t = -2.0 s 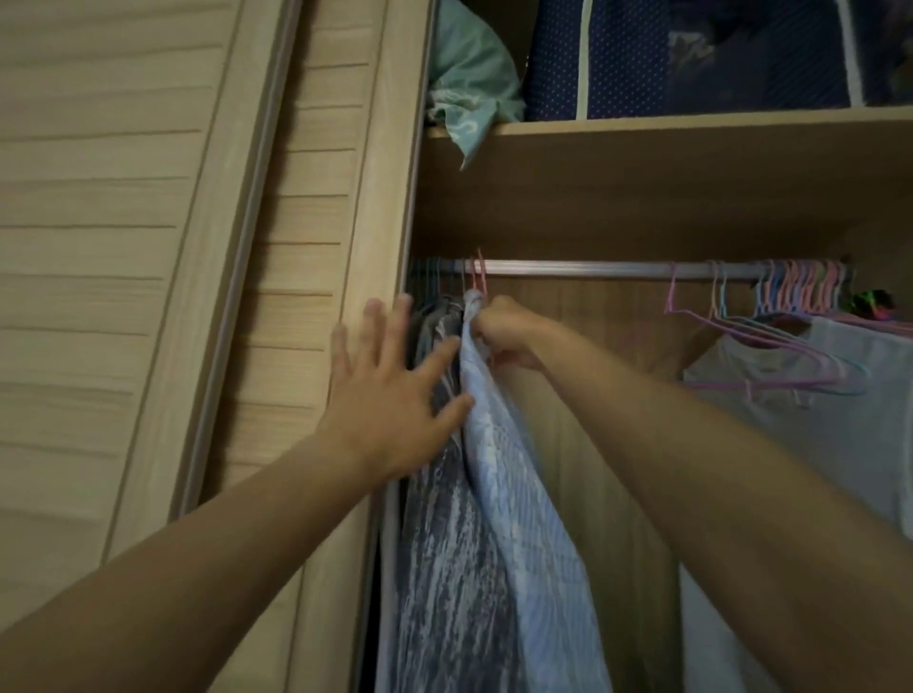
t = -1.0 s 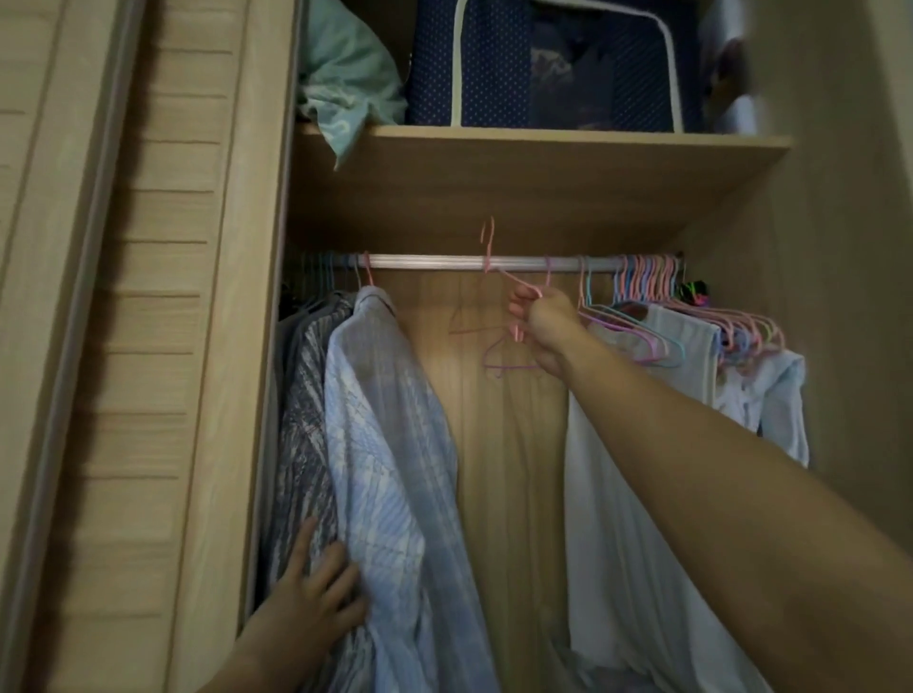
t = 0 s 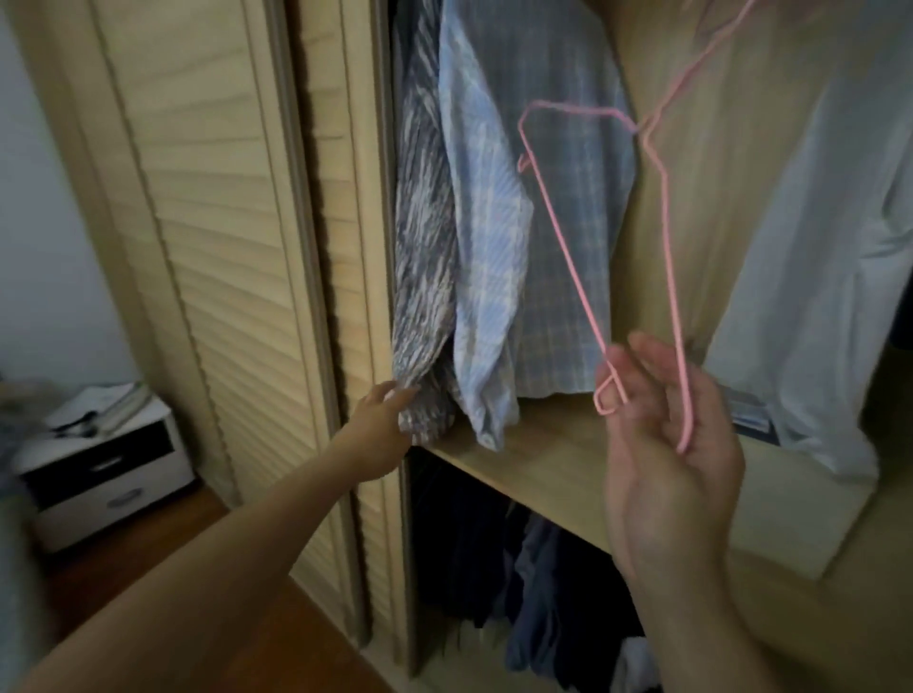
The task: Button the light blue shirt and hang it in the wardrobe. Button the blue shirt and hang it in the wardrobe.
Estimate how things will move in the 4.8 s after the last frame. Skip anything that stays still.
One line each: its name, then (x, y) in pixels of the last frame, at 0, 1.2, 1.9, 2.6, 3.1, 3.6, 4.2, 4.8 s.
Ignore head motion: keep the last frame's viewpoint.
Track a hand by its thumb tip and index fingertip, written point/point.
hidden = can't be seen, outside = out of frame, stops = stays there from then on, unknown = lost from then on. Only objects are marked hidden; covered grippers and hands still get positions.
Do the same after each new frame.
pink wire hanger: (616, 214) outside stops
right hand: (617, 397)/(645, 348) outside unknown

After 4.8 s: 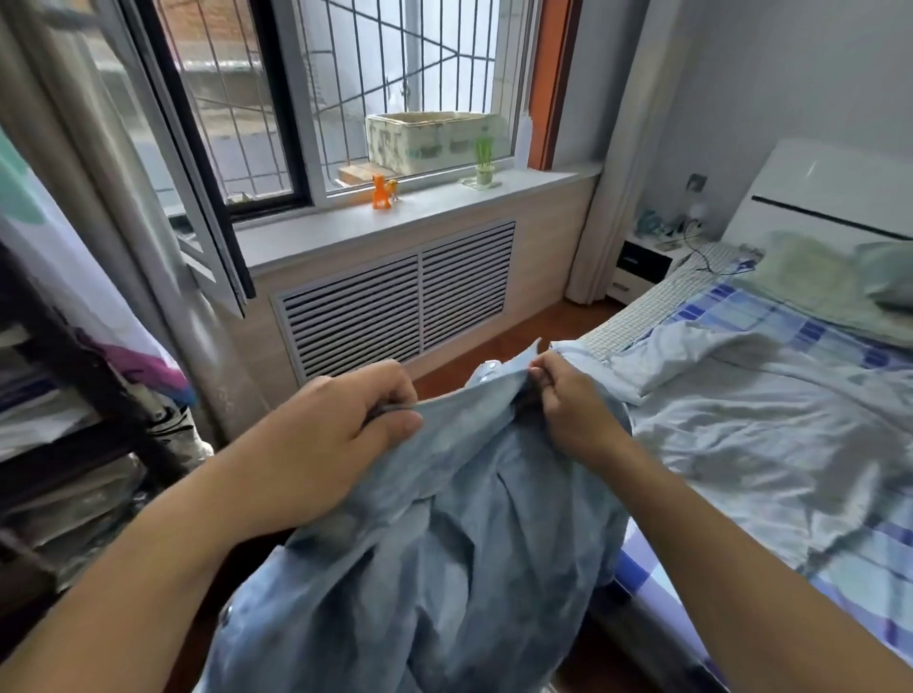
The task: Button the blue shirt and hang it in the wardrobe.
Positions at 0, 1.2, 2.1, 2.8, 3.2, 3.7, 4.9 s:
light blue snap-button shirt: (442, 543) outside outside outside hidden outside outside
left hand: (418, 416)/(415, 423) outside outside outside unknown
right hand: (536, 370)/(529, 383) outside outside unknown

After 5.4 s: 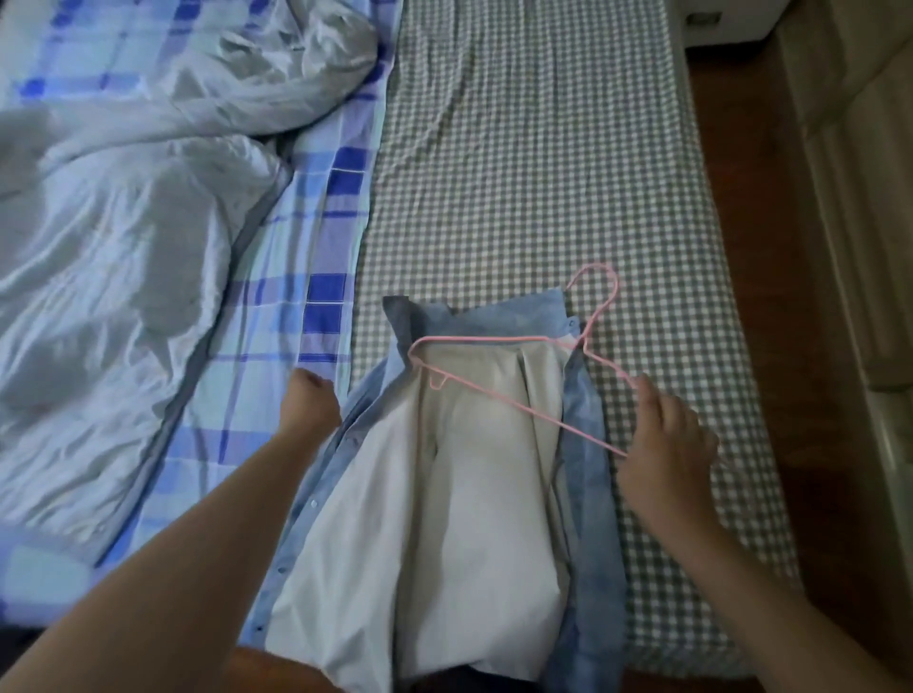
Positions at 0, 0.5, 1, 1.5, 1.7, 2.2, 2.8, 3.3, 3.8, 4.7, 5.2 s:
pink wire hanger: (566, 383) (495, 424) (451, 388) (411, 374) (388, 378) (394, 373) (404, 362) (407, 331) stops
light blue snap-button shirt: (456, 500) (436, 529) (422, 514) (364, 506) (357, 499) (383, 485) (383, 472) (369, 480) (342, 494) (359, 634) (364, 559)
left hand: (326, 386)/(325, 390) (372, 398)/(375, 415) (289, 499)/(279, 516) (200, 380)/(185, 364) (326, 442)/(315, 439) (343, 416)/(356, 393) (393, 412)/(390, 413) (377, 447)/(376, 412) (248, 611)/(244, 594) outside (380, 598)/(384, 570)
right hand: (637, 458)/(650, 382) (573, 493)/(571, 409) (515, 434)/(510, 371) (474, 419)/(468, 360) (436, 417)/(443, 361) (544, 378)/(571, 364) (559, 363)/(545, 392) (427, 489)/(438, 452) (508, 580)/(560, 546) outside (579, 579)/(577, 552)

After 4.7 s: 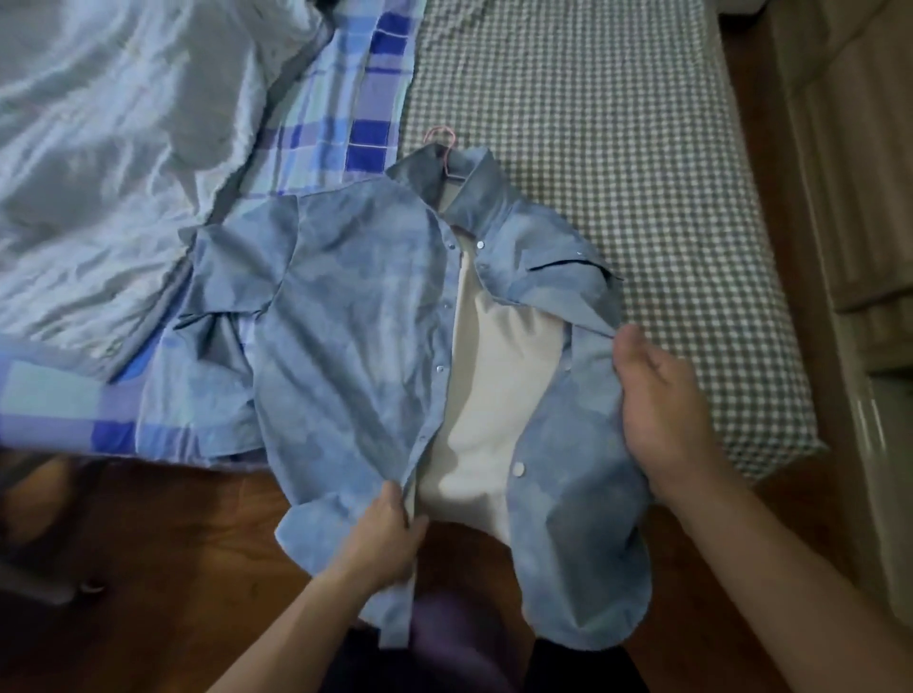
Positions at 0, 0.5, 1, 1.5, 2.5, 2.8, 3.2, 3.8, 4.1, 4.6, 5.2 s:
light blue snap-button shirt: (435, 372) (420, 347) (444, 378) (436, 406) (455, 298) (456, 299) (455, 291) stops
left hand: (421, 520)/(404, 511) (438, 377)/(437, 364) (459, 372)/(463, 341) (444, 428)/(447, 391) (452, 231)/(458, 227) (447, 215)/(450, 217) (458, 219)/(463, 223) (462, 223)/(457, 219) (463, 224)/(460, 224) (452, 226)/(465, 216) (465, 233)/(465, 215)
right hand: (616, 330)/(584, 384) (633, 350)/(629, 335) (596, 317)/(612, 303) (537, 353)/(539, 345) (545, 216)/(536, 221) (514, 245)/(499, 226) (489, 204)/(481, 195) (468, 229)/(467, 228) (470, 228)/(468, 230) (468, 230)/(472, 227) (474, 228)/(463, 221)

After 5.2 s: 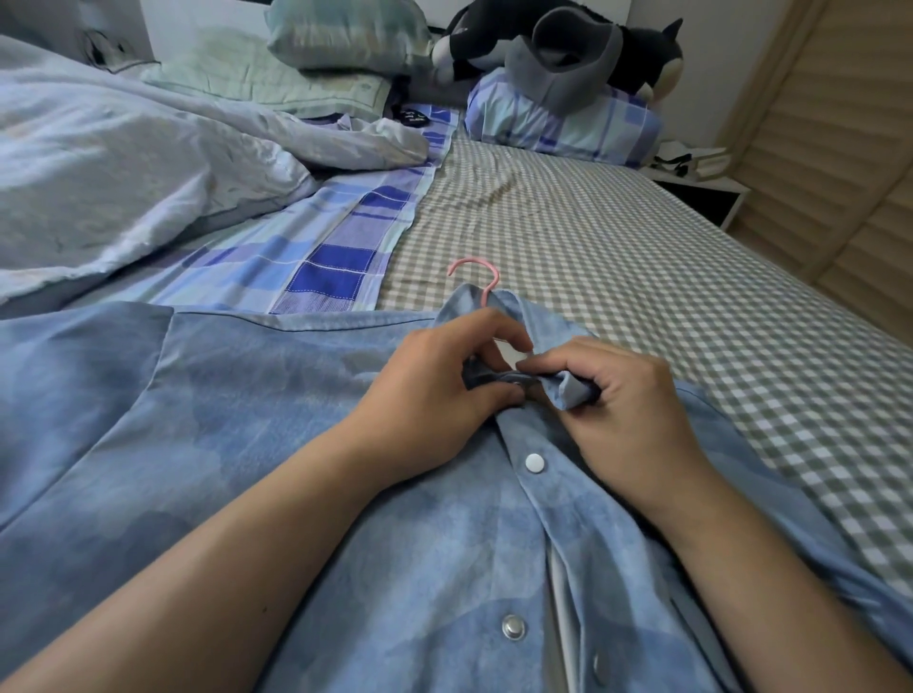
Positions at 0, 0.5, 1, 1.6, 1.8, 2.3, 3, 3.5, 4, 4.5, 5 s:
light blue snap-button shirt: (478, 529) (481, 532) (480, 533) (484, 594) (489, 596) (461, 574) (486, 580) (480, 589) (487, 586) (486, 594) (466, 610)
left hand: (523, 390)/(529, 349) (533, 389)/(530, 359) (487, 392)/(477, 405) (598, 490)/(493, 458) (533, 459)/(484, 462) (515, 444)/(440, 445) (545, 465)/(531, 478) (545, 463)/(524, 479) (606, 460)/(530, 503) (535, 465)/(483, 469) (610, 535)/(525, 510)
right hand: (536, 384)/(520, 364) (541, 380)/(556, 375) (580, 339)/(576, 326) (580, 449)/(594, 463) (571, 465)/(568, 452) (597, 446)/(578, 443) (546, 435)/(548, 430) (579, 469)/(553, 459) (602, 479)/(545, 480) (587, 422)/(573, 407) (536, 377)/(553, 377)

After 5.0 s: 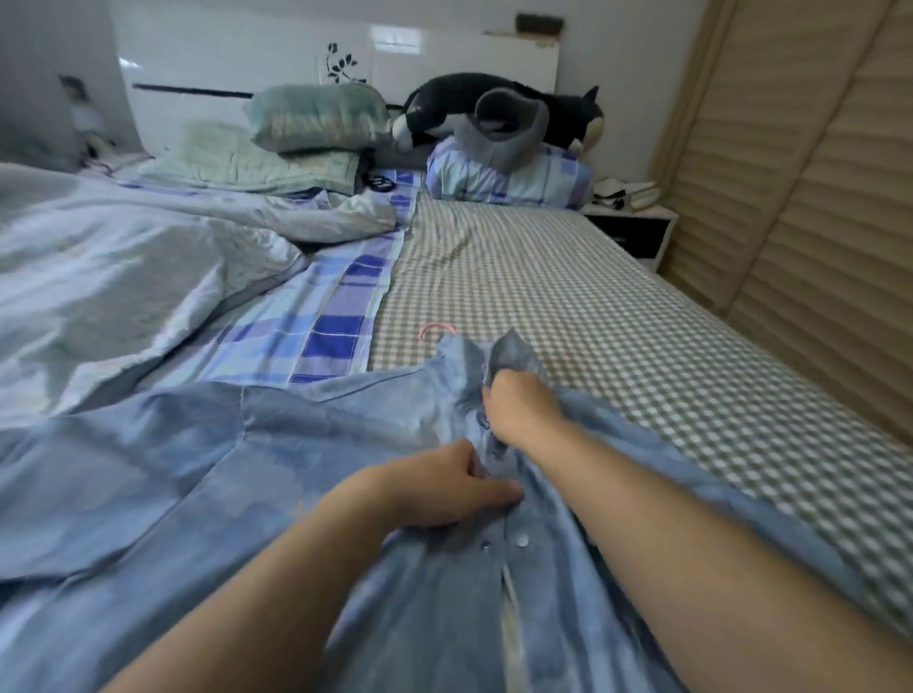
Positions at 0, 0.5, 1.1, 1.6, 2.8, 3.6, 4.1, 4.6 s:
light blue snap-button shirt: (449, 557) outside outside outside outside outside outside outside
left hand: (524, 487)/(478, 483) outside/(482, 669) (467, 578)/(438, 571) (467, 543)/(454, 555) (466, 593)/(477, 593) (510, 653)/(505, 586) (500, 661)/(505, 606) outside/(494, 678)
right hand: (486, 398)/(501, 397) outside/(563, 602) (527, 589)/(550, 561) (565, 544)/(556, 563) (497, 604)/(490, 624) (659, 569)/(662, 573) (647, 593)/(650, 601) (655, 608)/(640, 621)

